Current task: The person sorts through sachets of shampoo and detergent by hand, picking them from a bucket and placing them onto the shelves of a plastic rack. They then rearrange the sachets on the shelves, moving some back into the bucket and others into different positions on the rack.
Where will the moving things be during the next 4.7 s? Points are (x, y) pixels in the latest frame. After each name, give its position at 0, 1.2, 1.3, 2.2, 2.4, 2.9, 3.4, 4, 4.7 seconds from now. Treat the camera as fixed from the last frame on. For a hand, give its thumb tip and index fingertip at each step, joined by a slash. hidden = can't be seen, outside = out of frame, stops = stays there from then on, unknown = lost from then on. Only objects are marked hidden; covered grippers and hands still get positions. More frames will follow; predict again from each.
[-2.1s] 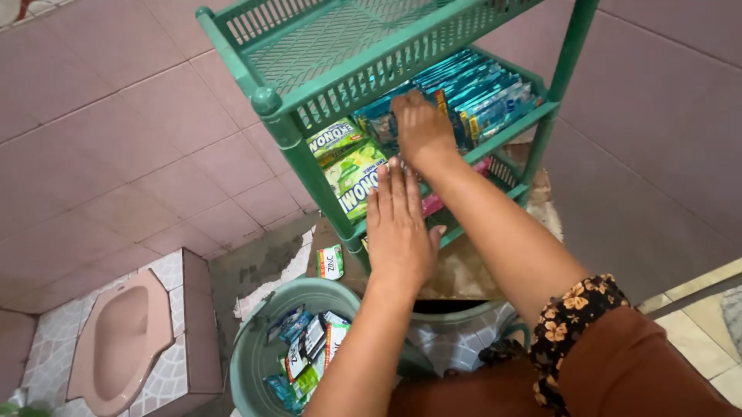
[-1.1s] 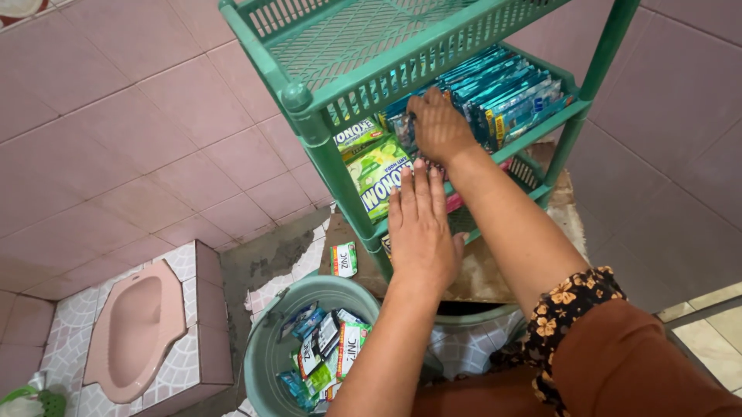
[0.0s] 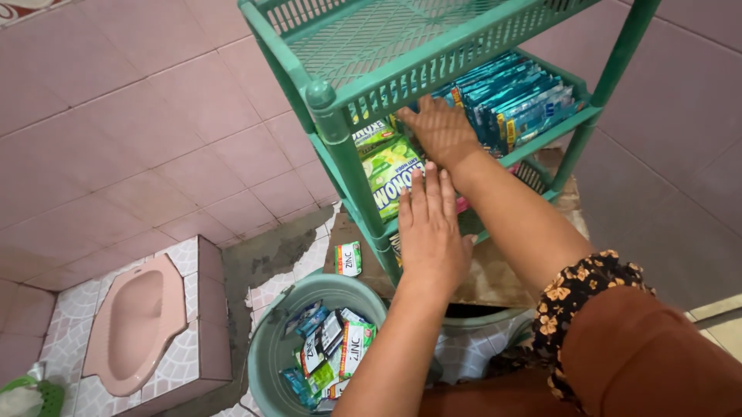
blue Klin detergent sachet: (414, 132) (419, 128) (420, 129) (421, 124) (410, 126) (415, 127) (432, 133) stops
left hand: (473, 241)/(441, 171) (473, 242)/(443, 173) (473, 241)/(443, 173) (472, 241)/(442, 172) (472, 241)/(441, 171) (470, 240)/(439, 170) (472, 240)/(442, 171) (452, 245)/(443, 200) (359, 390)/(348, 361)
right hand: (417, 129)/(406, 113) (415, 145)/(440, 135) (423, 149)/(441, 135) (408, 141)/(429, 141) (409, 136)/(427, 125) (413, 128)/(449, 83) (429, 115)/(443, 91) (452, 211)/(444, 191) (374, 384)/(364, 360)

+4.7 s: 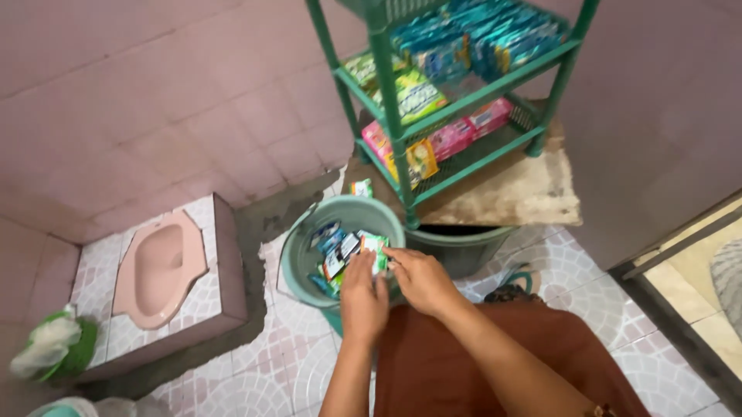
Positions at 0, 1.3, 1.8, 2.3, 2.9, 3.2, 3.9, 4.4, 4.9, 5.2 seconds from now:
blue Klin detergent sachet: (322, 284) hidden hidden hidden (328, 278) (390, 264) (429, 246) (471, 258) (493, 275) (524, 221)
left hand: (381, 274)/(372, 252) (356, 284)/(332, 269) (338, 281)/(328, 277) (333, 282)/(324, 281) (313, 276)/(305, 269) (374, 271)/(358, 261) (415, 247)/(423, 241) (466, 264)/(484, 256) (482, 267)/(494, 261) (507, 245)/(503, 241)
right hand: (395, 265)/(385, 249) (377, 294)/(374, 279) (376, 297)/(373, 282) (377, 297)/(375, 285) (381, 290)/(378, 264) (415, 261)/(417, 236) (451, 294)/(443, 282) (502, 260)/(487, 219) (513, 253)/(505, 248) (554, 213)/(549, 213)

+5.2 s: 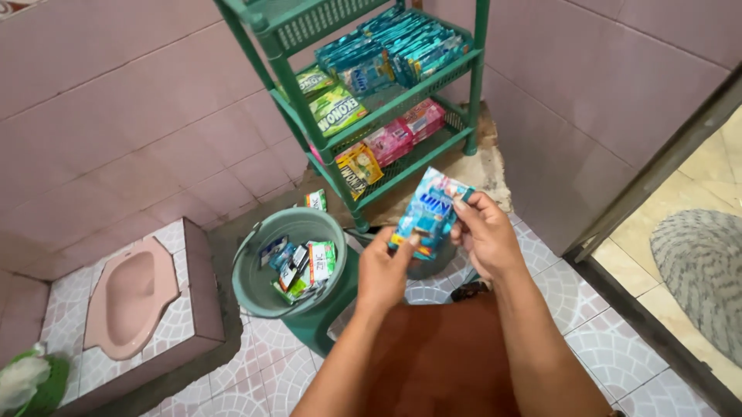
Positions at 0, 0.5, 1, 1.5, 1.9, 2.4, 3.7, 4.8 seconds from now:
blue Klin detergent sachet: (431, 213) (432, 70) (438, 56) (444, 56) (446, 58) (446, 65) stops
left hand: (415, 236)/(415, 233) (418, 87)/(413, 82) (421, 72)/(417, 69) (426, 75)/(414, 66) (421, 78)/(419, 78) (425, 78)/(404, 75) (417, 80)/(413, 56) (294, 292)/(293, 287)
right hand: (460, 203)/(458, 204) (480, 125)/(478, 120) (448, 101)/(447, 97) (443, 83)/(447, 70) (436, 88)/(440, 72) (435, 79)/(438, 70) (441, 79)/(441, 77) (331, 285)/(341, 283)

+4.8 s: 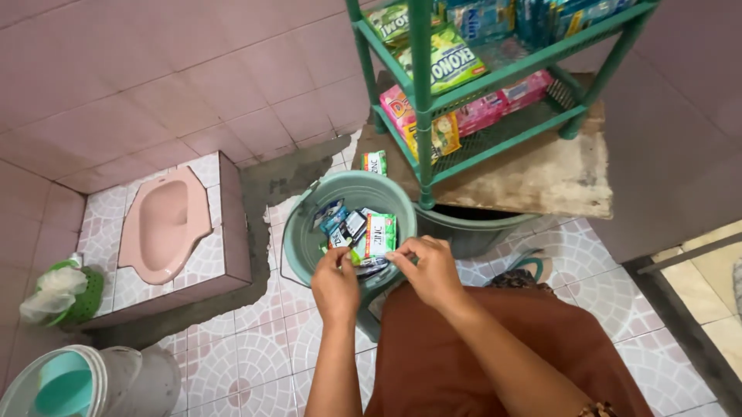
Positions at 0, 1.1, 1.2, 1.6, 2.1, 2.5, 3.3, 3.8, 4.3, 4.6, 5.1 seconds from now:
blue Klin detergent sachet: (334, 220) (330, 219) (334, 218) (386, 227) (421, 242) (460, 241) (603, 20) outside (603, 4) (609, 6) (609, 6)
left hand: (346, 255)/(344, 249) (341, 232)/(336, 227) (341, 236)/(334, 226) (419, 279)/(411, 257) (394, 241)/(399, 230) (425, 239)/(435, 230) (564, 43)/(561, 38) (574, 28)/(574, 24) (572, 37)/(571, 31) (575, 27)/(546, 12) outside/(548, 12)
right hand: (390, 257)/(401, 257) (369, 234)/(368, 233) (376, 232)/(373, 230) (403, 228)/(399, 211) (438, 240)/(434, 227) (477, 234)/(471, 228) (599, 80)/(619, 51) (594, 57)/(606, 38) (577, 62)/(591, 41) (573, 68)/(585, 48) (581, 65)/(586, 53)

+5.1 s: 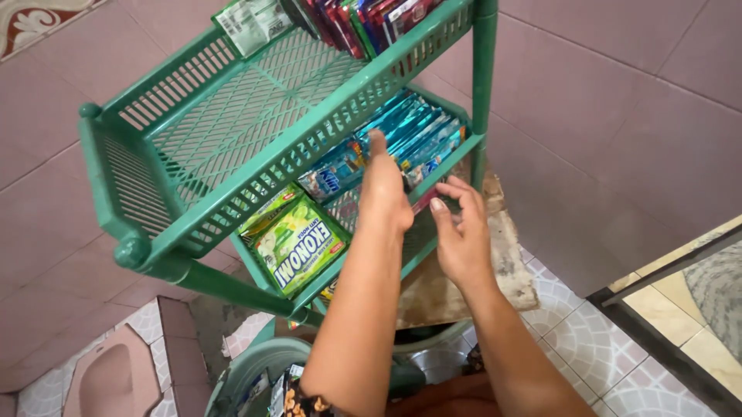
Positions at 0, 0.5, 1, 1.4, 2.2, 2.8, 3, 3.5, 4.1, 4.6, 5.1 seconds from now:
blue and white Zinc shampoo sachet: hidden hidden hidden hidden outside (312, 407) outside outside outside outside outside
left hand: (378, 133)/(401, 141) (373, 128)/(403, 127) (411, 283)/(409, 258) (336, 389)/(341, 363) outside (306, 415)/(311, 416) outside outside outside outside/(513, 400) outside/(515, 394)
right hand: (436, 202)/(438, 187) (448, 207)/(447, 193) (423, 294)/(417, 273) (350, 400)/(345, 384) outside outside/(337, 394) outside/(352, 391) outside outside outside outside

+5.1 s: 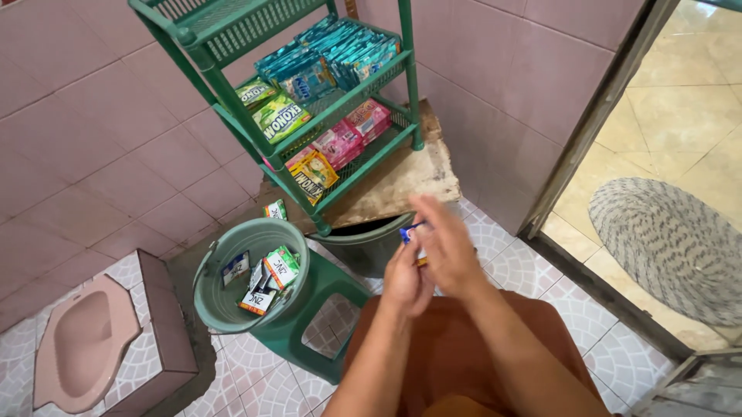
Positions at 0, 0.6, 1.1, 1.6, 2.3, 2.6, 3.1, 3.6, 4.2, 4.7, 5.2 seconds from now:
blue and white Zinc shampoo sachet: (412, 241) (429, 255) (407, 260) (379, 262) (355, 270) (362, 269) (368, 224) (387, 220) (395, 223) (379, 255) (346, 247)
green and white Zinc shampoo sachet: (281, 268) (281, 268) (281, 268) (281, 268) (294, 262) (298, 267) (350, 242) (374, 243) (363, 249) (363, 248) hidden
left hand: (412, 234)/(428, 218) (410, 244)/(430, 227) (406, 247)/(425, 236) (365, 244)/(366, 257) (300, 267)/(293, 274) (292, 264)/(291, 268) (345, 260)/(338, 246) (372, 266)/(361, 253) (349, 239)/(358, 220) (358, 247)/(384, 237) (352, 246)/(371, 227)
right hand: (423, 230)/(417, 201) (460, 215)/(457, 202) (417, 232)/(406, 205) (380, 250)/(384, 254) (358, 264)/(363, 258) (366, 265)/(361, 239) (370, 238)/(360, 238) (383, 235)/(380, 237) (404, 226)/(400, 219) (378, 248)/(388, 237) (364, 267)/(357, 231)

